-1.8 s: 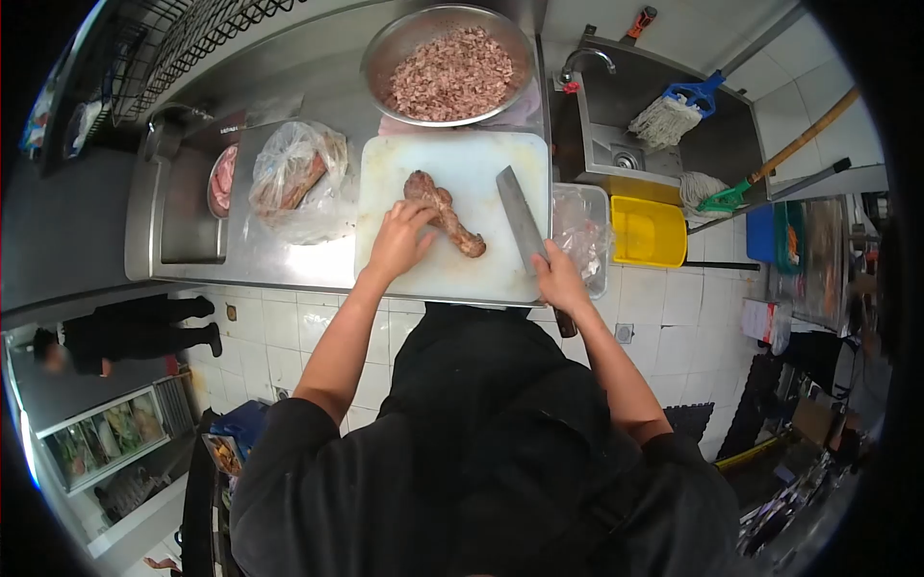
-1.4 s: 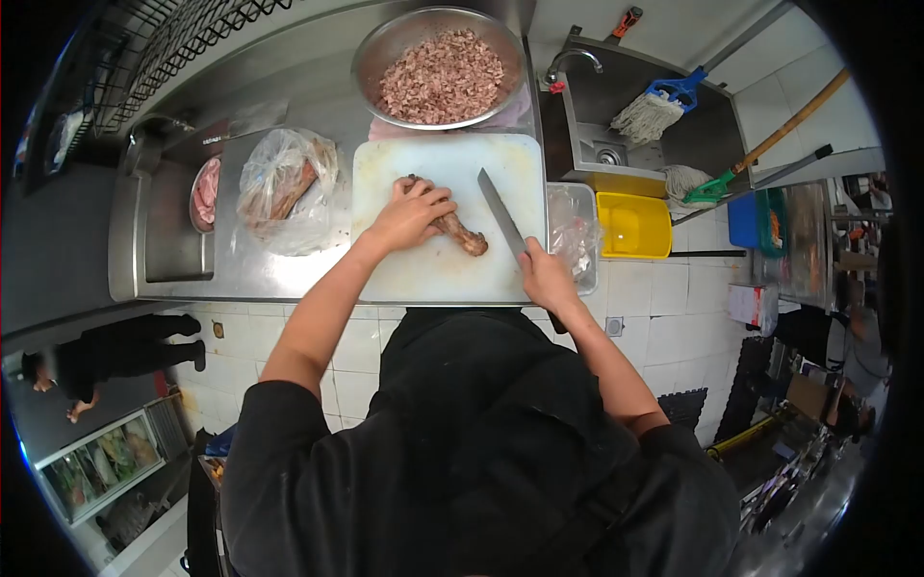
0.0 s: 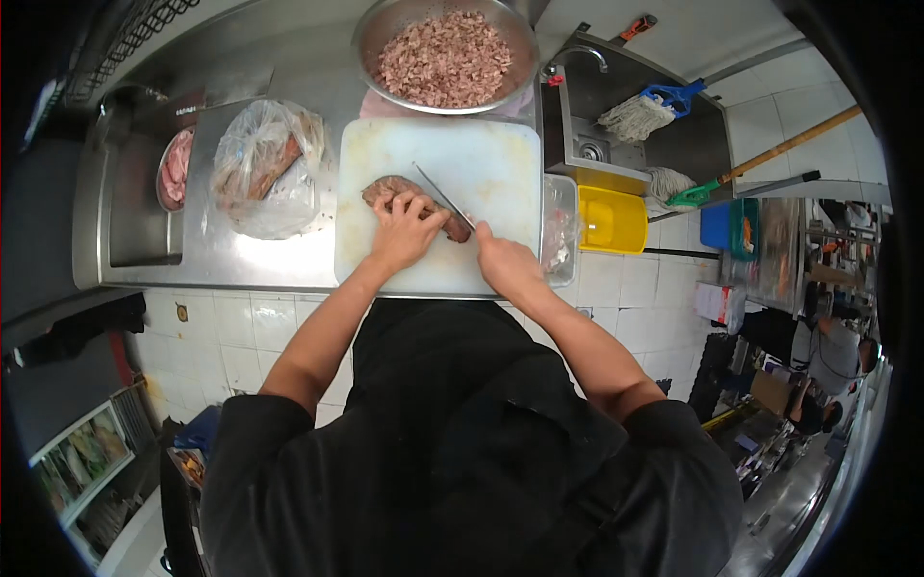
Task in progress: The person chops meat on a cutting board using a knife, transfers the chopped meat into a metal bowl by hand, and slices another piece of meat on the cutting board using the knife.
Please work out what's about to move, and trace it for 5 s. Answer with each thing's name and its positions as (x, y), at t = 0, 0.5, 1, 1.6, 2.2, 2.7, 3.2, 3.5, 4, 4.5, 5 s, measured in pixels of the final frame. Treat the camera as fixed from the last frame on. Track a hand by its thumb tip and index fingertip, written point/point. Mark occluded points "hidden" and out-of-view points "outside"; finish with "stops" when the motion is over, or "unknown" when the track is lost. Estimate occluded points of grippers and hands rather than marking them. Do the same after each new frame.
large kitchen knife: (453, 208) (467, 229) (460, 219) (455, 207) (453, 213) (453, 206) (445, 202) (469, 240) (466, 236) (450, 223) (427, 202)
left hand: (436, 223)/(441, 216) (435, 225)/(440, 215) (440, 227)/(444, 215) (425, 215)/(433, 208) (426, 218)/(435, 212) (420, 214)/(429, 206) (421, 212)/(425, 202) (421, 214)/(426, 207) (421, 213)/(424, 206) (418, 215)/(420, 208) (418, 219)/(417, 211)
right hand: (488, 244)/(487, 238) (498, 269)/(497, 263) (492, 255)/(489, 227) (488, 240)/(484, 227) (488, 249)/(486, 235) (484, 238)/(478, 211) (477, 228)/(472, 197) (505, 278)/(503, 266) (500, 275)/(496, 246) (481, 262)/(476, 234) (454, 240)/(454, 213)

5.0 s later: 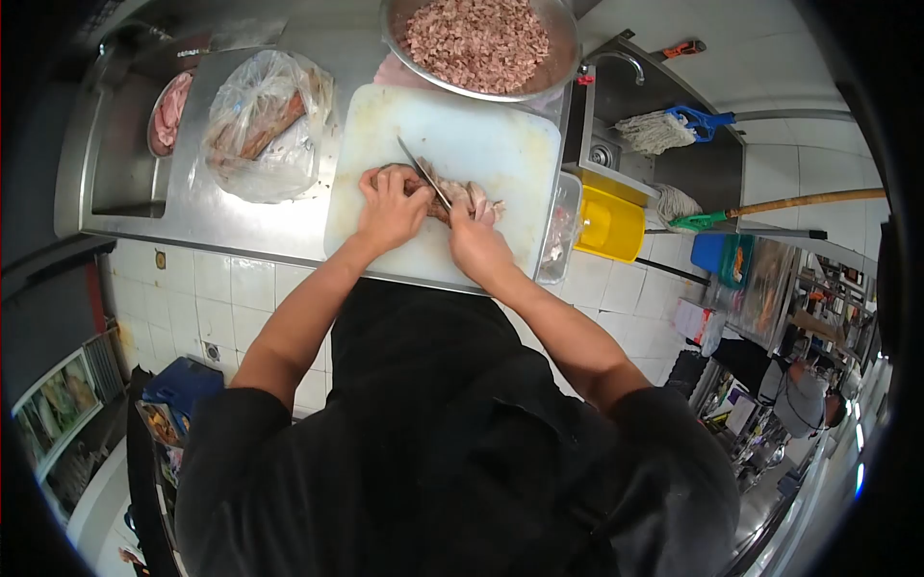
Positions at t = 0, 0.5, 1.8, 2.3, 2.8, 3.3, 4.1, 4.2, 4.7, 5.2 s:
large kitchen knife: (435, 186) (459, 227) (436, 195) (430, 194) (428, 188) (415, 175) (429, 199) (437, 199) (416, 192) (419, 199)
left hand: (422, 203)/(423, 194) (418, 195)/(421, 182) (407, 183)/(403, 170) (406, 187)/(406, 172) (407, 186)/(405, 178) (410, 193)/(407, 183) (395, 196)/(393, 186) (395, 199)/(395, 189) (402, 203)/(404, 194) (399, 201)/(401, 194)
right hand: (457, 231)/(461, 202) (485, 268)/(487, 238) (465, 230)/(468, 216) (459, 226)/(459, 211) (448, 216)/(452, 202) (444, 217)/(444, 203) (452, 230)/(456, 216) (459, 234)/(464, 219) (449, 236)/(449, 224) (451, 243)/(452, 231)

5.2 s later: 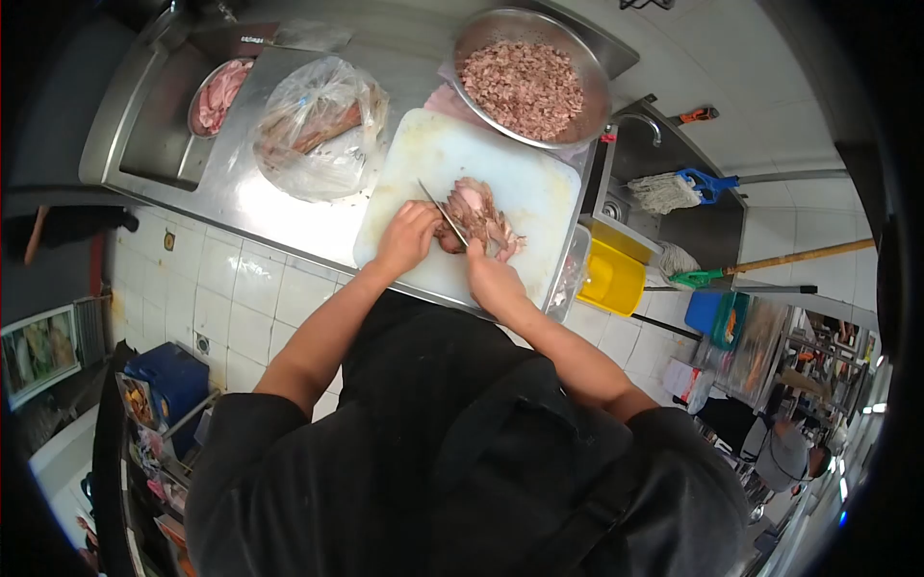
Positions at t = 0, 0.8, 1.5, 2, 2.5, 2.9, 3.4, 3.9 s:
large kitchen knife: (452, 224) (454, 225) (463, 248) (462, 257) (454, 230) (438, 224) (431, 214) (447, 246)
left hand: (435, 221)/(438, 216) (431, 223)/(436, 217) (426, 223)/(432, 217) (422, 227)/(430, 223) (421, 224)/(426, 219) (421, 225)/(428, 221) (411, 222)/(421, 219) (420, 235)/(426, 231)
right hand: (476, 268)/(477, 257) (482, 262)/(482, 249) (489, 287)/(488, 275) (485, 296)/(489, 279) (482, 268)/(482, 246) (460, 265)/(462, 253) (455, 247)/(458, 234) (481, 283)/(479, 267)

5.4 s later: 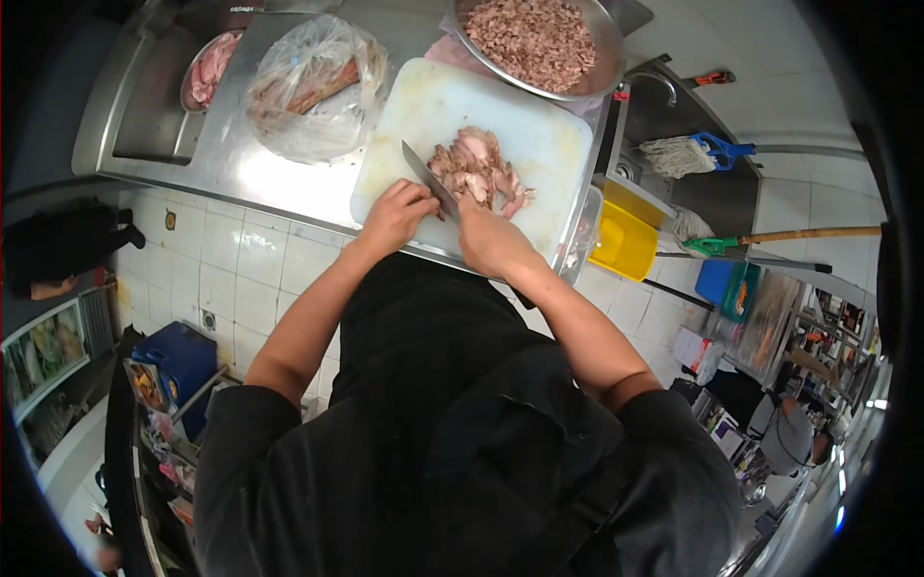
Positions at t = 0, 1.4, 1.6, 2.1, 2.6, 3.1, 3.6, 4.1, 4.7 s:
large kitchen knife: (440, 192) (428, 173) (429, 179) (419, 165) (539, 169) (534, 191) (554, 210) (560, 212) (529, 197)
piece of cooked meat: (471, 173) (473, 170) (476, 171) (474, 168) (480, 175) (479, 196) (478, 202) (482, 200) (475, 192)
left hand: (425, 207)/(435, 203) (423, 209)/(431, 204) (413, 198)/(419, 192) (404, 184)/(414, 182) (459, 205)/(483, 145) (493, 203)/(508, 150) (506, 206)/(524, 167) (520, 201)/(538, 189) (506, 224)/(517, 197)
right hand: (470, 224)/(470, 213) (452, 212)/(453, 193) (454, 213)/(457, 190) (441, 203)/(446, 190) (553, 208)/(556, 201) (544, 224)/(551, 222) (559, 240)/(565, 239) (563, 239)/(567, 237) (537, 243)/(540, 233)

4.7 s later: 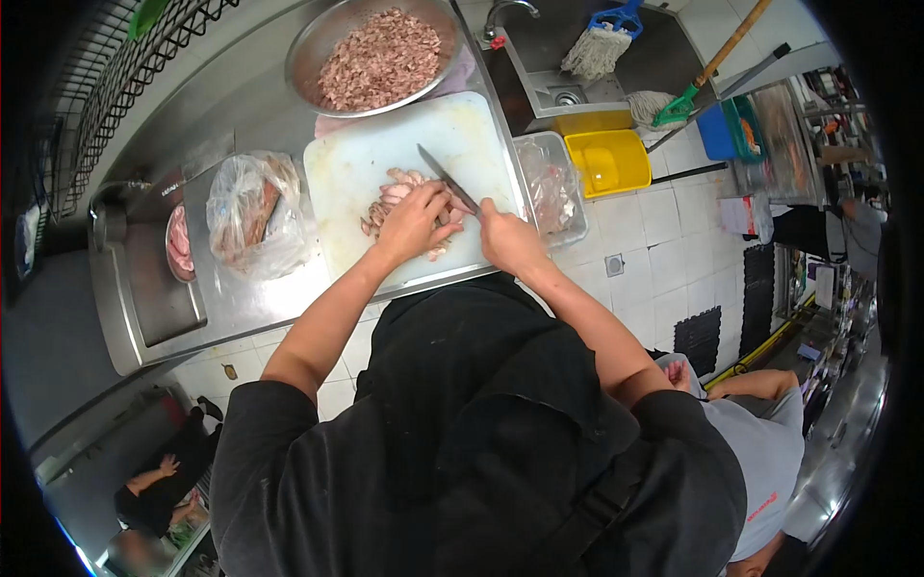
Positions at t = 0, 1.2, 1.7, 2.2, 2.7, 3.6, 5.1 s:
large kitchen knife: (458, 189) (450, 188) (444, 174) (435, 191) (429, 183) (425, 199) (418, 183)
left hand: (456, 224)/(451, 195) (438, 206)/(443, 191) (438, 202)/(440, 192) (426, 202)/(427, 194) (426, 205)/(427, 199) (405, 184)/(406, 178) (420, 211)/(422, 204)
right hand: (490, 223)/(489, 212) (470, 222)/(478, 212) (462, 208)/(469, 194) (466, 227)/(467, 223) (463, 212)/(461, 205) (460, 220)/(457, 211) (445, 217)/(447, 201)

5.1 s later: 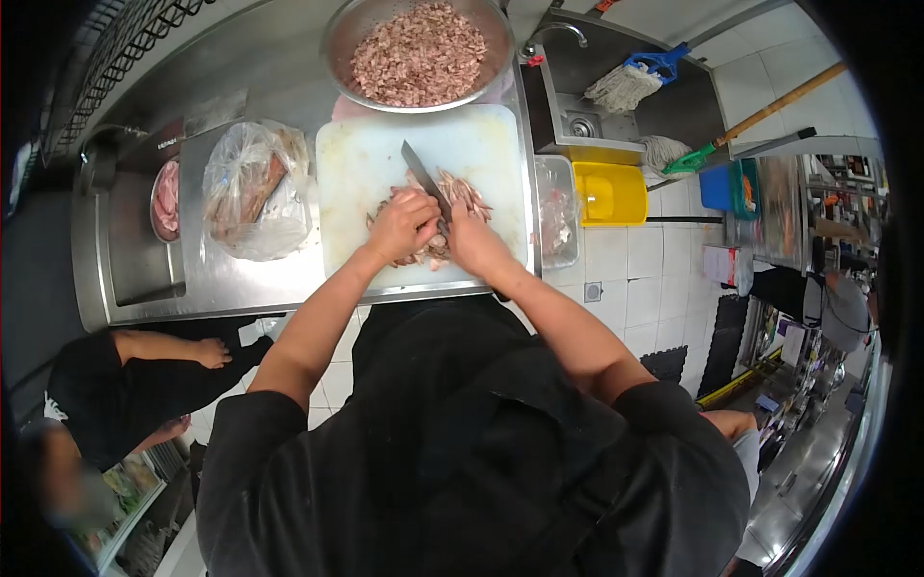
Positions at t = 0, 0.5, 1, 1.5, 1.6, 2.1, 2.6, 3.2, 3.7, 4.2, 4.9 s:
large kitchen knife: (435, 190) (443, 189) (459, 206) (440, 207) (435, 204) (430, 208) (424, 198) (425, 198) (418, 196) (449, 218) (455, 216)
left hand: (433, 220)/(437, 213) (427, 216)/(429, 210) (416, 218)/(411, 191) (425, 214)/(425, 201) (425, 215)/(425, 202) (422, 219)/(422, 209) (421, 214)/(420, 206) (418, 213)/(419, 205) (417, 209)/(416, 204) (433, 241)/(434, 223) (413, 219)/(416, 207)
right hand: (456, 230)/(460, 214) (460, 208)/(465, 187) (481, 245)/(487, 229) (476, 242)/(477, 235) (466, 239)/(467, 232) (465, 241)/(462, 232) (461, 228)/(460, 220) (463, 223)/(459, 211) (457, 225)/(453, 213) (480, 246)/(478, 231) (488, 251)/(486, 237)

